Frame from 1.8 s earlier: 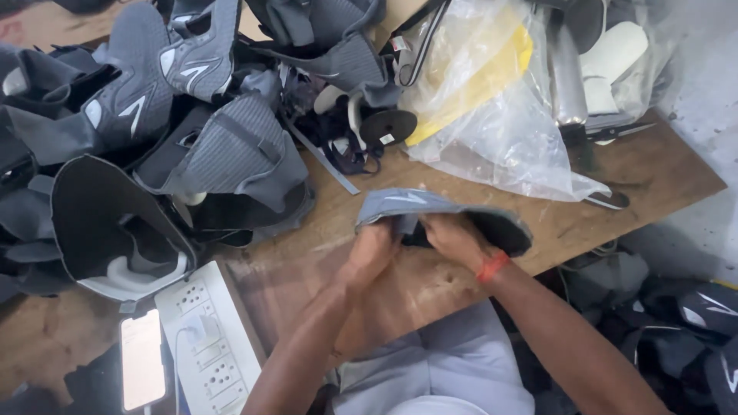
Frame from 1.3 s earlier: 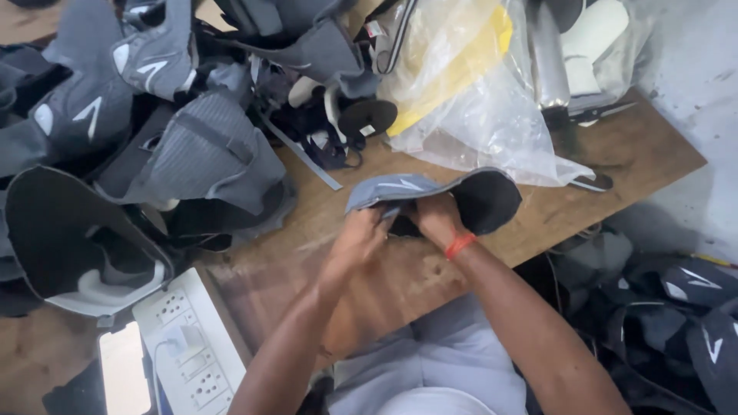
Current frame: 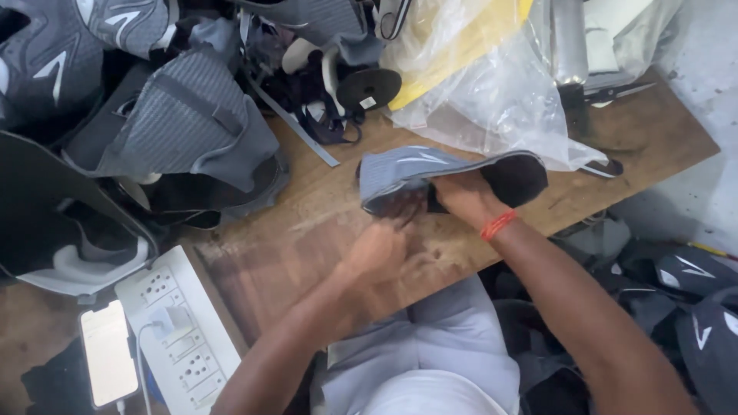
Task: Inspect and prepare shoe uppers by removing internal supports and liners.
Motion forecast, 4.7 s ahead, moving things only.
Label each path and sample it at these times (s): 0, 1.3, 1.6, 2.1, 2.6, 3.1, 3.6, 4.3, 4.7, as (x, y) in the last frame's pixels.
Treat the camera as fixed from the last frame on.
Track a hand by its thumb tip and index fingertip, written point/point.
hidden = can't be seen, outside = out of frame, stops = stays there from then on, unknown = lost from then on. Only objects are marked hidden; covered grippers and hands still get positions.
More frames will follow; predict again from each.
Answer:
grey shoe upper with white logo: (127, 21) (127, 21) outside (447, 208) (426, 297) (461, 289) (445, 318) (373, 194) (401, 167)
left hand: (431, 259)/(413, 210) outside outside (373, 230)/(415, 198) (402, 242)/(394, 182) (364, 207)/(356, 168) (396, 191)/(416, 164) (417, 231)/(408, 207) (397, 225)/(389, 203)
right hand: (433, 189)/(424, 178) (399, 272)/(391, 257) (398, 278)/(391, 260) (475, 228)/(495, 190) (474, 263)/(459, 232) (514, 251)/(505, 213) (485, 238)/(466, 200) (429, 250)/(428, 260) (413, 202)/(418, 177)

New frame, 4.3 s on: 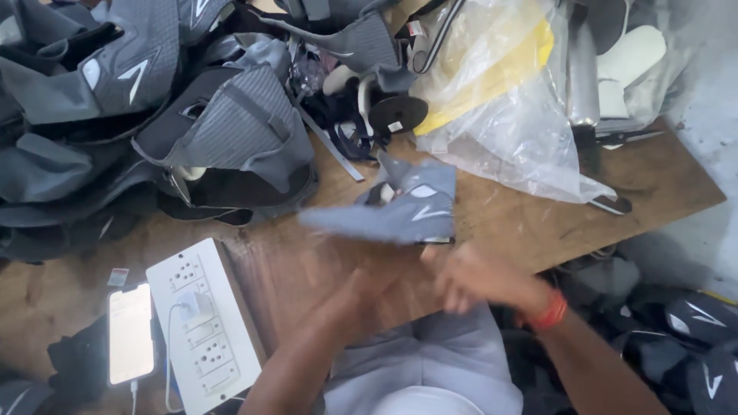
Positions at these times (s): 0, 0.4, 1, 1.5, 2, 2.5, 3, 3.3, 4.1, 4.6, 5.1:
grey shoe upper with white logo: (394, 207) (423, 185) (417, 195) (430, 170) (434, 188) (431, 215) (431, 196) (409, 181) (413, 209) (414, 208) (414, 216)
left hand: (429, 251)/(422, 227) (410, 244)/(404, 223) (428, 235)/(421, 204) (436, 246)/(428, 220) (433, 226)/(430, 208) (429, 238)/(435, 225) (434, 225)/(436, 212) (397, 207)/(406, 193) (408, 224)/(409, 194) (417, 202)/(411, 201) (411, 218)/(414, 214)
right hand: (441, 267)/(439, 276) (427, 222)/(434, 200) (423, 218)/(427, 212) (412, 202)/(425, 197) (433, 207)/(428, 205) (435, 213)/(429, 192) (434, 215)/(425, 208) (436, 250)/(425, 236) (428, 235)/(420, 214) (428, 232)/(425, 214) (428, 249)/(419, 225)

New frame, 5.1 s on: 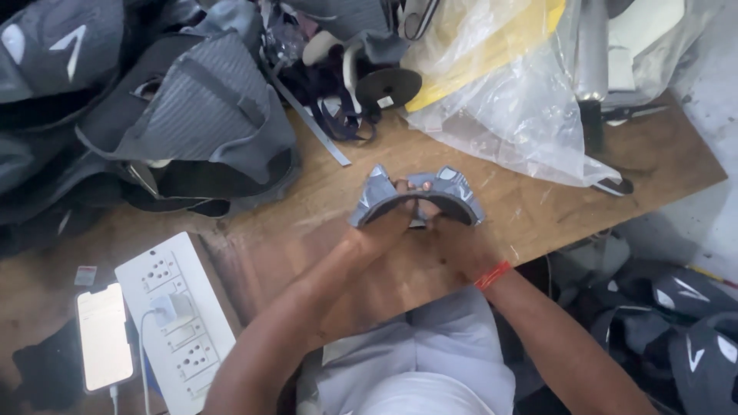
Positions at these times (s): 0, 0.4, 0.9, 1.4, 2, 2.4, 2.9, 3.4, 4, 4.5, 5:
grey shoe upper with white logo: (415, 198) (422, 198) (425, 204) (422, 193) (414, 179) (383, 186) (402, 196) (390, 184) (392, 198) (392, 207) (388, 205)
left hand: (412, 200)/(415, 195) (406, 220)/(410, 207) (401, 247)/(406, 231) (418, 249)/(412, 228) (412, 193)/(413, 181) (393, 196)/(395, 188) (408, 202)/(412, 176) (405, 179)/(409, 167) (407, 202)/(415, 181) (398, 241)/(399, 200) (404, 246)/(387, 191)
right hand: (430, 232)/(420, 206) (441, 230)/(431, 211) (434, 221)/(413, 196) (439, 215)/(431, 193) (415, 217)/(417, 193) (425, 202)/(419, 188) (436, 212)/(431, 199) (434, 208)/(426, 194) (424, 212)/(421, 201) (416, 240)/(421, 218) (412, 258)/(404, 218)

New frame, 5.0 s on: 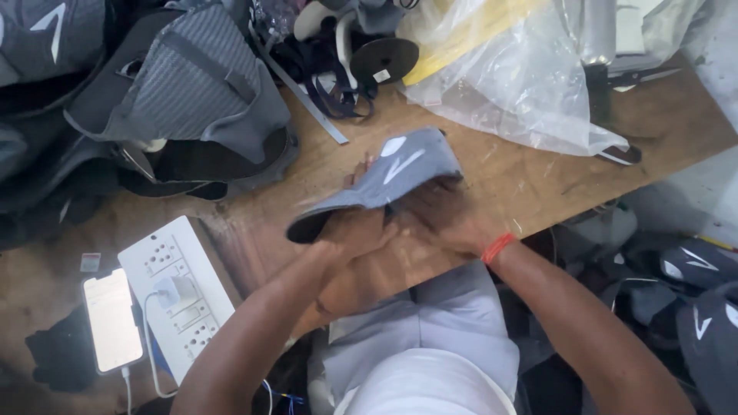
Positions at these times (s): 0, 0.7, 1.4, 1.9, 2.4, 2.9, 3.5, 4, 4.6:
grey shoe upper with white logo: (383, 182) (373, 181) (406, 161) (433, 153) (436, 160) (442, 151) (445, 161) (449, 163) (453, 166)
left hand: (400, 223)/(382, 168) (412, 245)/(403, 208) (399, 198)/(378, 152) (408, 194)/(397, 150) (395, 172)/(398, 151) (396, 189)/(392, 185) (393, 208)/(394, 205) (396, 230)/(404, 222) (409, 239)/(414, 211)
right hand: (409, 235)/(400, 195) (390, 211)/(382, 189) (385, 218)/(367, 198) (411, 169)/(407, 157) (402, 171)/(409, 145) (426, 164)/(420, 147) (445, 168)/(434, 147) (446, 184)/(437, 168) (449, 180)/(438, 159)

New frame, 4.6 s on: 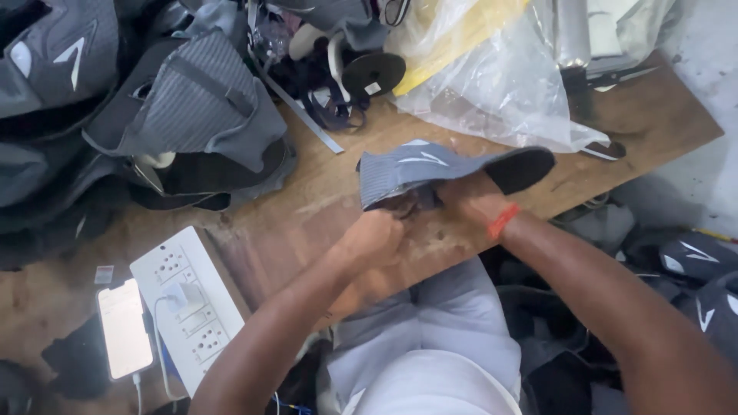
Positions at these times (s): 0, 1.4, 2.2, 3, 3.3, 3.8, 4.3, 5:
grey ribbed shoe upper: (193, 101) (193, 101) (193, 101) (481, 240) (459, 234) (427, 226) (393, 212) (405, 152)
left hand: (405, 243)/(409, 217) (416, 208)/(438, 170) (377, 157)/(389, 125) (422, 260)/(437, 227) (416, 274)/(433, 220) (380, 273)/(386, 214) (394, 324)/(458, 309) (405, 194)/(409, 164)
right hand: (441, 185)/(430, 165) (406, 224)/(400, 198) (406, 258)/(400, 259) (445, 267)/(453, 221) (465, 299)/(476, 259) (544, 310)/(521, 289) (488, 261)/(462, 254) (396, 215)/(385, 200)

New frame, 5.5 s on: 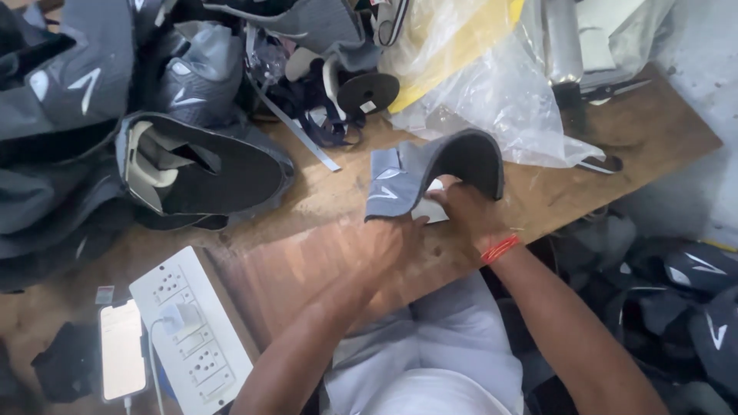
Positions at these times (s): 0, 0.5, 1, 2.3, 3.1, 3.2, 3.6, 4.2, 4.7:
grey ribbed shoe upper: (432, 173) (403, 190) (428, 161) (424, 201) (404, 178) (416, 201) (411, 221) (410, 225) (418, 227)
left hand: (406, 232)/(400, 205) (425, 226)/(415, 194) (427, 233)/(417, 200) (413, 202)/(412, 191) (397, 218)/(401, 211) (405, 228)/(411, 218) (433, 217)/(405, 171) (427, 225)/(424, 200) (427, 219)/(425, 197)
right hand: (430, 194)/(435, 189) (398, 207)/(393, 193) (412, 185)/(421, 176) (423, 213)/(413, 198) (432, 226)/(429, 214) (436, 239)/(435, 227) (436, 241)/(428, 221) (431, 243)/(422, 209) (434, 236)/(421, 211)

